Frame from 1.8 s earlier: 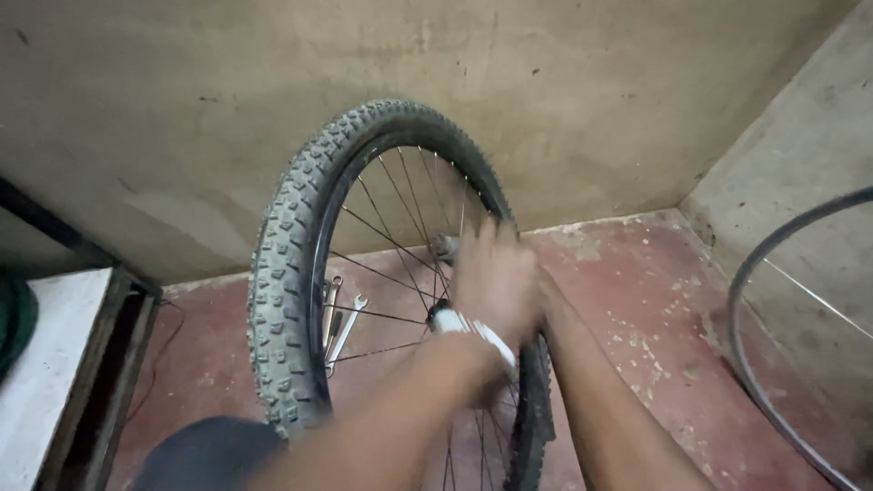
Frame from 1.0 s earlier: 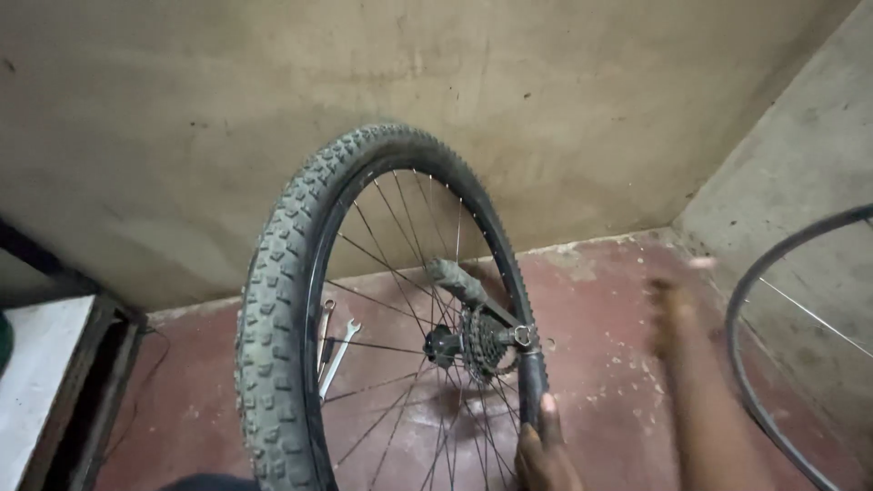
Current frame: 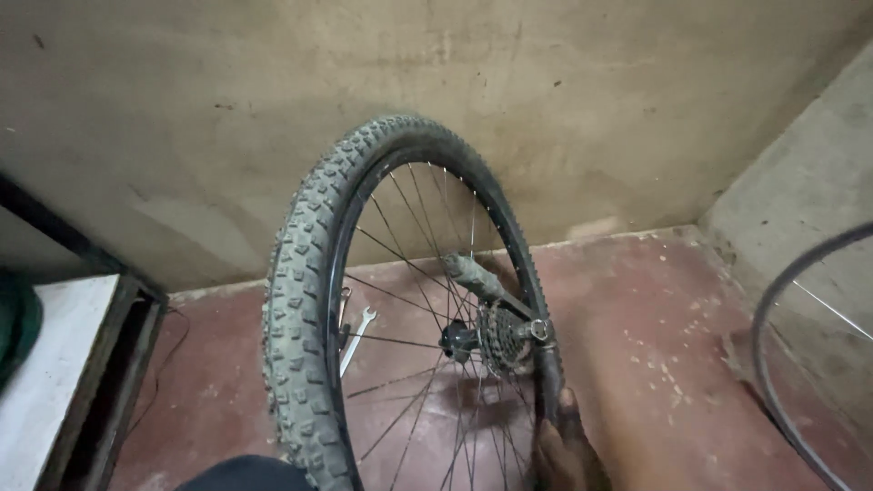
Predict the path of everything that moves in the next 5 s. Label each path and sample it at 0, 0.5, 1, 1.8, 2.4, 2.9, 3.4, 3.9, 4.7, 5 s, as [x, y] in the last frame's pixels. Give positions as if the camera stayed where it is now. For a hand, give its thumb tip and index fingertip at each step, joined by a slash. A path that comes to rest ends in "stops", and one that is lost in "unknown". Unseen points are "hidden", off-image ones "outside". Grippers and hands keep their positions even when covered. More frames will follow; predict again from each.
bicycle wheel with knobby tire: [426, 327] [426, 327] [426, 327] [442, 352] [442, 344] stops
chain whip: [488, 288] [488, 288] [503, 301] [520, 317] [516, 308] [517, 322] [522, 314] [518, 306] [512, 307] [509, 307]
left hand: [564, 395]/[554, 415] [555, 427]/[560, 434] [542, 264]/[530, 260] [529, 273]/[489, 270] [519, 274]/[487, 270] [509, 267]/[486, 266] [517, 265]/[488, 255] [514, 268]/[475, 267] [509, 266]/[482, 265] [503, 273]/[483, 269]
right hand: [628, 227]/[634, 231] [559, 325]/[542, 371] [560, 325]/[527, 387] [573, 349]/[541, 391] [619, 367]/[574, 403] [625, 380]/[578, 395] [581, 380]/[574, 398] [583, 390]/[529, 414] [539, 408]/[539, 398] [527, 435]/[528, 402]

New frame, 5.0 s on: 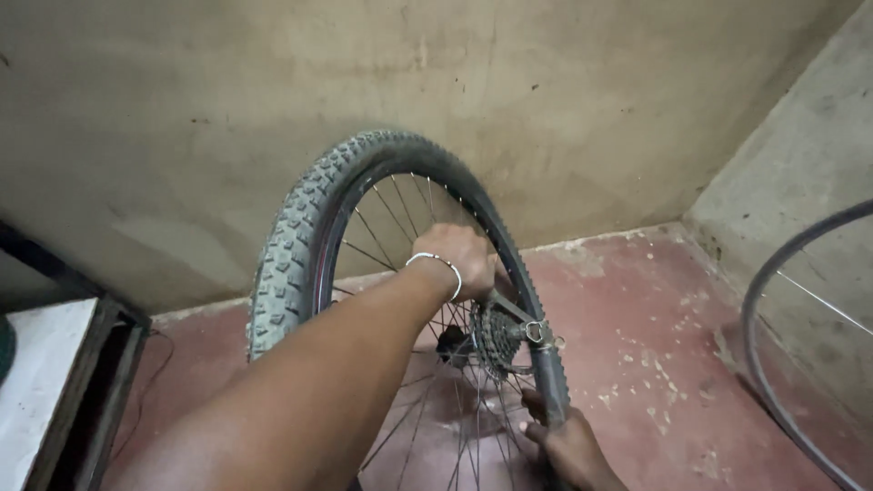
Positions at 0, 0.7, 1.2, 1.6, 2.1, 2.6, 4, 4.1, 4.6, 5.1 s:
left hand: [493, 269]/[473, 266] [499, 263]/[468, 263] [501, 262]/[472, 266] [517, 265]/[484, 264] [522, 257]/[470, 269] [512, 256]/[469, 269] [528, 282]/[502, 274] [527, 277]/[502, 274] [510, 270]/[492, 275] [512, 275]/[484, 271]
right hand: [524, 429]/[524, 396] [523, 419]/[518, 393] [528, 417]/[519, 397] [533, 413]/[530, 400] [522, 416]/[523, 427] [523, 420]/[521, 427] [529, 420]/[525, 396] [536, 420]/[525, 405] [532, 413]/[526, 402] [516, 422]/[516, 386]

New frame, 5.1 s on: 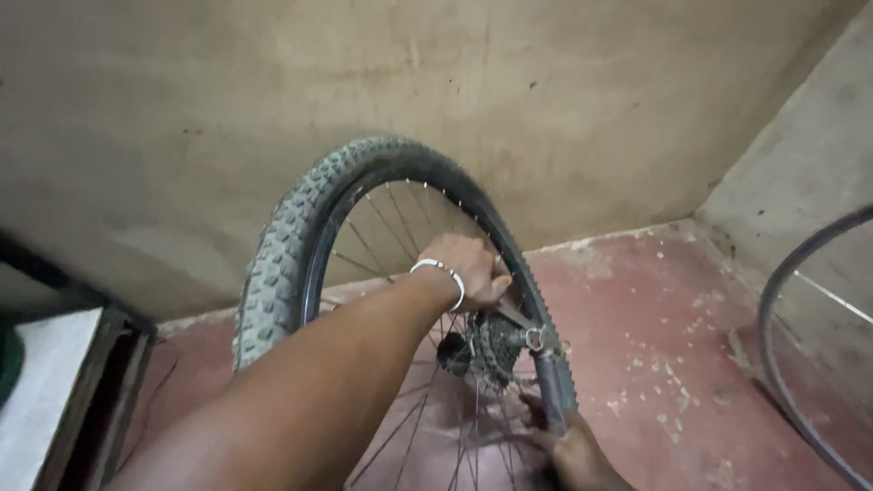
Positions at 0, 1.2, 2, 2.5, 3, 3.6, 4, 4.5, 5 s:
lockring tool with pipe handle: [555, 387] [558, 376] [558, 372] [557, 367] [555, 358] [550, 357] [554, 356] [558, 364] [552, 349]
left hand: [511, 281]/[483, 277] [497, 282]/[507, 284] [498, 277]/[479, 277] [498, 278]/[483, 275] [505, 285]/[505, 280] [480, 309]/[464, 286] [497, 310]/[451, 294] [494, 294]/[472, 292] [503, 288]/[459, 297]
right hand: [519, 432]/[519, 394] [542, 415]/[531, 417] [547, 392]/[537, 386] [545, 382]/[545, 380] [544, 373]/[550, 369] [540, 362]/[552, 372] [547, 371]/[534, 360] [561, 393]/[570, 390] [565, 359]/[574, 349]

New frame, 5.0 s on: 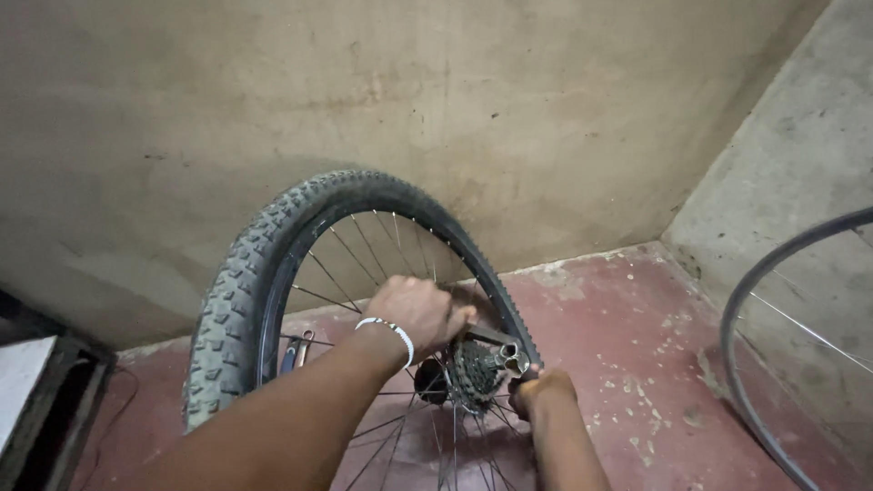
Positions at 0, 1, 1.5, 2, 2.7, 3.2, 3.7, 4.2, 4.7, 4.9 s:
bicycle wheel with knobby tire: [412, 382] [413, 390] [414, 373] [408, 372] [409, 378] [406, 400] [413, 395] stops
chain whip: [477, 331] [469, 337] [471, 329] [453, 329] [438, 330] [428, 335] [443, 337] [444, 334] [445, 339] [447, 343]
lockring tool with pipe handle: [527, 375] [519, 359] [511, 327] [462, 261] [431, 269] [435, 381] [522, 394] [509, 362] [528, 348] [528, 347]
left hand: [472, 318]/[430, 326] [461, 321]/[442, 326] [467, 306]/[446, 310] [442, 371]/[454, 321] [415, 330]/[409, 312] [413, 311]/[407, 304] [429, 352]/[419, 309] [428, 354]/[419, 309] [428, 373]/[420, 331] [429, 365]/[422, 331]
right hand: [539, 385]/[548, 374] [533, 345]/[537, 346] [506, 287]/[518, 284] [447, 252]/[452, 232] [428, 273]/[426, 241] [455, 321]/[444, 323] [534, 366]/[535, 387] [494, 337]/[526, 366] [512, 333]/[528, 344] [511, 335]/[528, 349]

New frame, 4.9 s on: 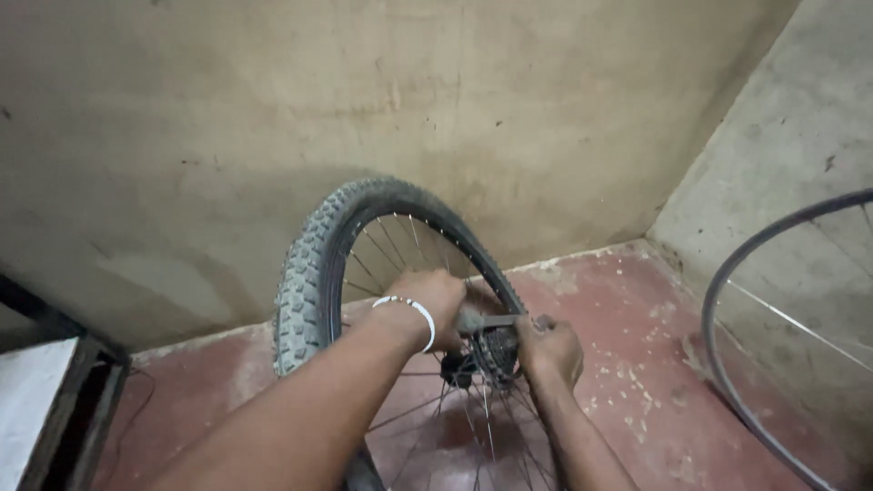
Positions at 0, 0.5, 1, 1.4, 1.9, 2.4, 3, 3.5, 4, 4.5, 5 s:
chain whip: [471, 322] [480, 320] [485, 319] [489, 313] [488, 314] [488, 315] [488, 314] [490, 315] [501, 326] [523, 312] [528, 302]
lockring tool with pipe handle: [540, 325] [528, 303] [528, 306] [528, 316] stops
left hand: [457, 341]/[448, 312] [472, 343]/[473, 331] [464, 339]/[452, 352] [481, 341]/[462, 334] [490, 337]/[464, 348] [481, 333]/[456, 365] [480, 345]/[453, 369] [480, 351]/[461, 365] [505, 320]/[501, 326] [527, 291]/[510, 318] [541, 240]/[521, 272]
right hand: [522, 317]/[535, 330] [522, 318]/[523, 327] [522, 309]/[521, 334] [557, 337]/[538, 345] [527, 356]/[521, 364] [525, 362]/[521, 364] [519, 356]/[521, 373] [524, 370]/[524, 377] [524, 374]/[530, 377] [571, 362]/[574, 349] [569, 336]/[567, 324]

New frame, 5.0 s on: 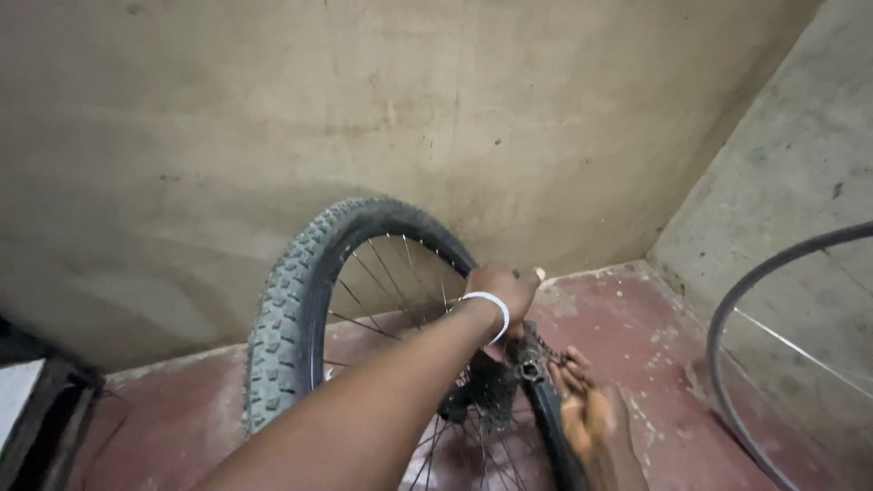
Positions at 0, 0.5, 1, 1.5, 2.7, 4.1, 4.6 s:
bicycle wheel with knobby tire: [436, 402] [436, 402] [433, 394] [426, 408] [437, 244] [427, 233] [426, 232]
chain whip: [529, 331] [550, 285] [321, 150] hidden hidden hidden hidden
lockring tool with pipe handle: [529, 355] [529, 355] [529, 355] [529, 355] [529, 355] [468, 222] [423, 240]
left hand: [543, 268]/[522, 301] [540, 279]/[536, 287] [259, 202]/[279, 181] [302, 418]/[303, 407] [415, 102]/[411, 48] [448, 259]/[424, 253] [416, 234]/[419, 231]
right hand: [572, 367]/[569, 353] [571, 329]/[574, 332] [442, 278]/[434, 296] [367, 321]/[388, 330] [487, 155]/[508, 140] [445, 266]/[467, 250] [453, 276]/[456, 264]

